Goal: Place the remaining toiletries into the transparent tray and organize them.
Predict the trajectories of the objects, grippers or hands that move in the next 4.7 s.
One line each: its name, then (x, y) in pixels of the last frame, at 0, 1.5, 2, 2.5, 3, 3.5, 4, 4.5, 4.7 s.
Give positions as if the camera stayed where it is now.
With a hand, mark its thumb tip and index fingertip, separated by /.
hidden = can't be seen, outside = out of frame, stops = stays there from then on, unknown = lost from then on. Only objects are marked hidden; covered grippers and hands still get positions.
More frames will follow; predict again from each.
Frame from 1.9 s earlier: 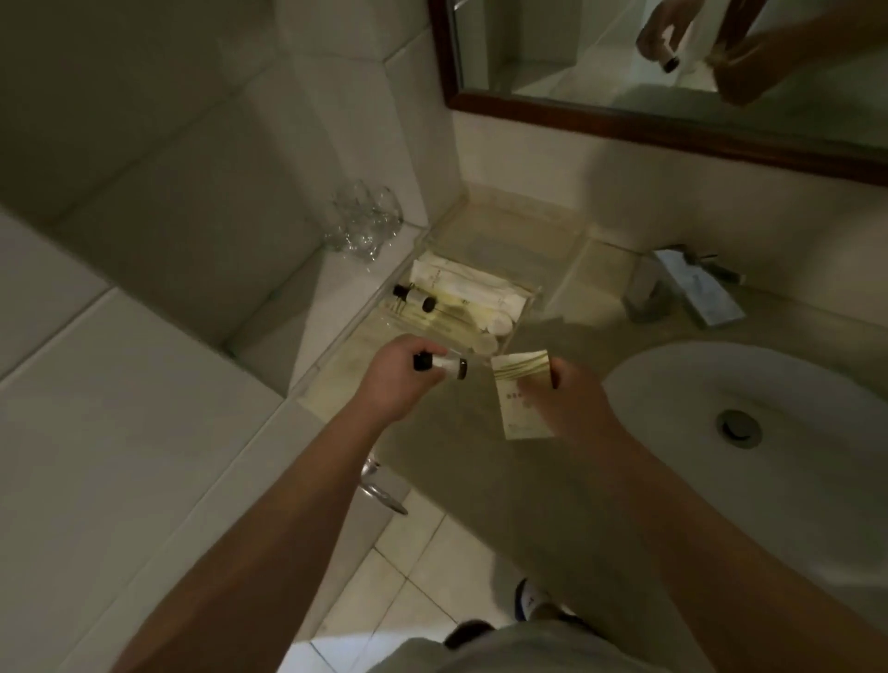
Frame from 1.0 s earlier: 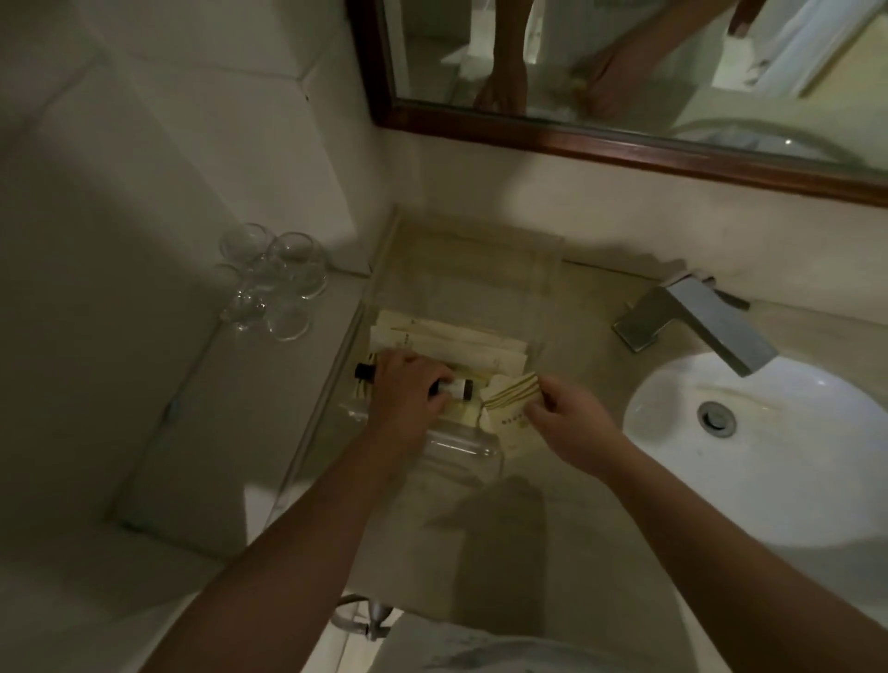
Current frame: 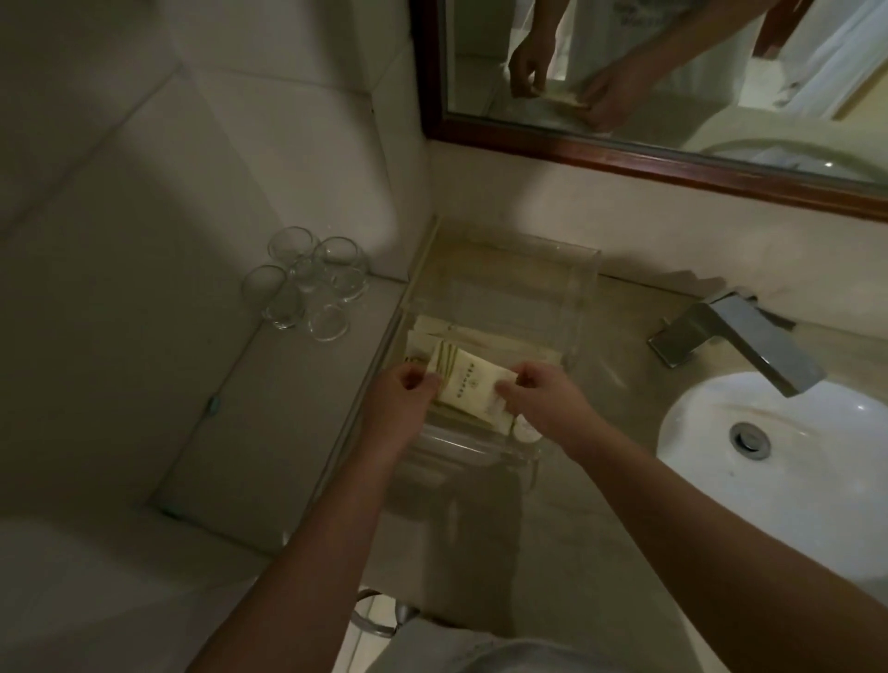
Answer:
cream striped paper sachet: (472, 384) (430, 352) (442, 360) stops
left hand: (438, 373)/(440, 374) (448, 387)/(454, 362) (849, 590)/(875, 578) outside outside outside outside outside outside
right hand: (497, 380)/(496, 380) (506, 388)/(515, 386) outside outside outside outside outside outside outside

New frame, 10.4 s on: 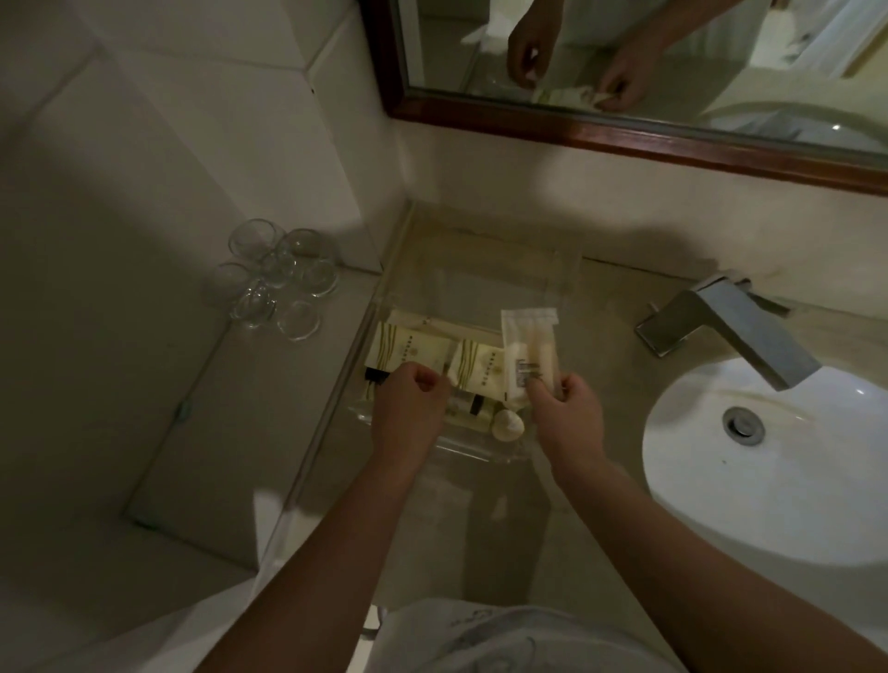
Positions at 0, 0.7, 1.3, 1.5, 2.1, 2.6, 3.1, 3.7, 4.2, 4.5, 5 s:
small translucent packet of cotton swabs: (530, 355) (512, 358) (489, 374) (441, 396) (402, 392) (402, 386) (446, 357) (438, 347) stops
left hand: (445, 376)/(441, 379) (455, 417)/(461, 385) (445, 421)/(457, 394) (396, 441)/(401, 417) (390, 450)/(394, 402) (386, 452)/(398, 413) (403, 409)/(408, 365) (435, 390)/(432, 336) (470, 396)/(464, 348) (694, 518)/(684, 456) outside
right hand: (533, 379)/(536, 379) (524, 376)/(524, 380) (513, 388)/(515, 393) (471, 404)/(471, 408) (418, 395)/(428, 379) (419, 390)/(426, 381) (469, 358)/(467, 358) (472, 332)/(478, 341) (553, 389)/(559, 391) (759, 520)/(776, 501) outside

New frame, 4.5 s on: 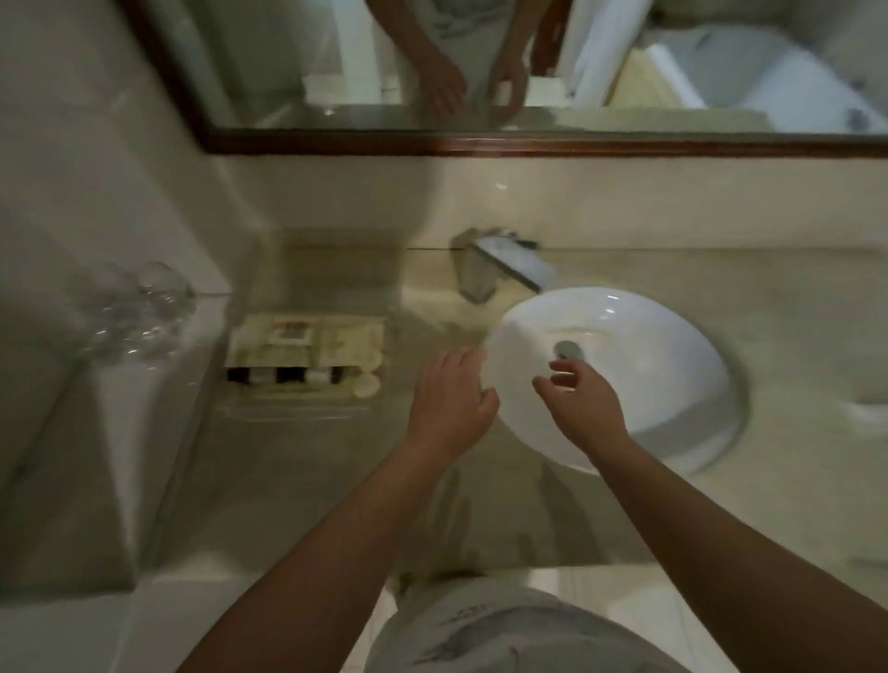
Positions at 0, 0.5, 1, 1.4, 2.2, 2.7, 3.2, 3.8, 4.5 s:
long translucent razor kit packet: (869, 413) (869, 413) (880, 405) (865, 414) (600, 439) (395, 439) (320, 385) stops
left hand: (492, 388)/(480, 350) (853, 490)/(842, 446) outside/(875, 400) (882, 418)/(864, 404) (617, 478)/(602, 460) (358, 465)/(353, 458) (268, 386)/(257, 381) (257, 368)/(252, 381) (271, 397)/(261, 368)
right hand: (536, 376)/(550, 365) outside outside outside (659, 448)/(678, 453) (442, 425)/(440, 443) (359, 374)/(379, 397) (341, 385)/(361, 405) (357, 364)/(373, 377)

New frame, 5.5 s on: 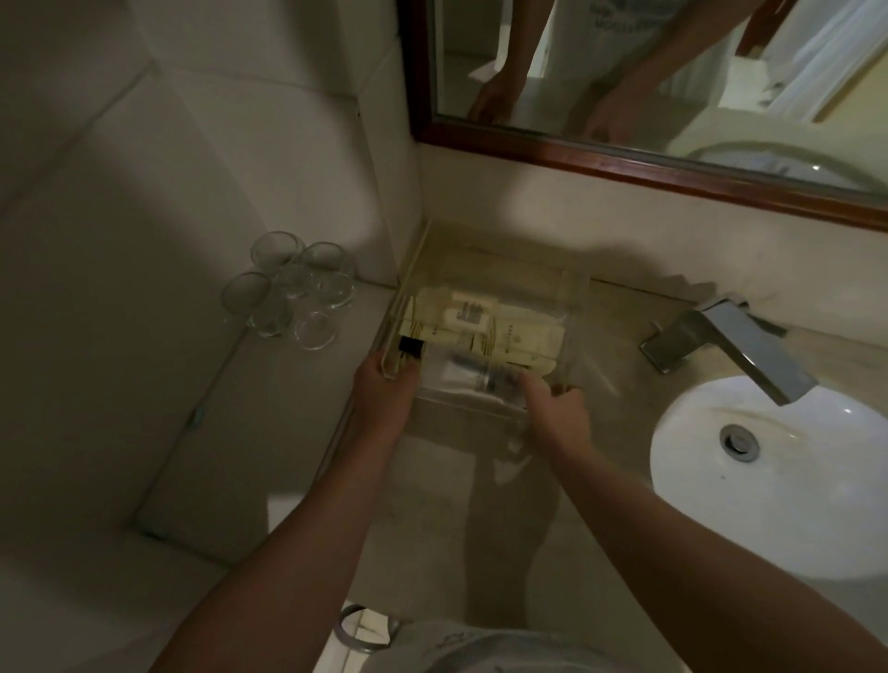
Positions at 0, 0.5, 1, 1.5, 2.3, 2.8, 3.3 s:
transparent plastic tray: (479, 354) (484, 333) (483, 331) (482, 329) (480, 325) (483, 322) (486, 311)
left hand: (417, 358)/(408, 364) (438, 343)/(396, 331) (434, 342)/(393, 329) (471, 343)/(386, 324) (447, 358)/(383, 326) (449, 345)/(383, 317) (452, 352)/(379, 311)
right hand: (522, 367)/(553, 391) (530, 357)/(555, 376) (527, 358)/(559, 377) (498, 347)/(550, 376) (490, 369)/(577, 364) (493, 366)/(577, 354) (504, 363)/(577, 347)

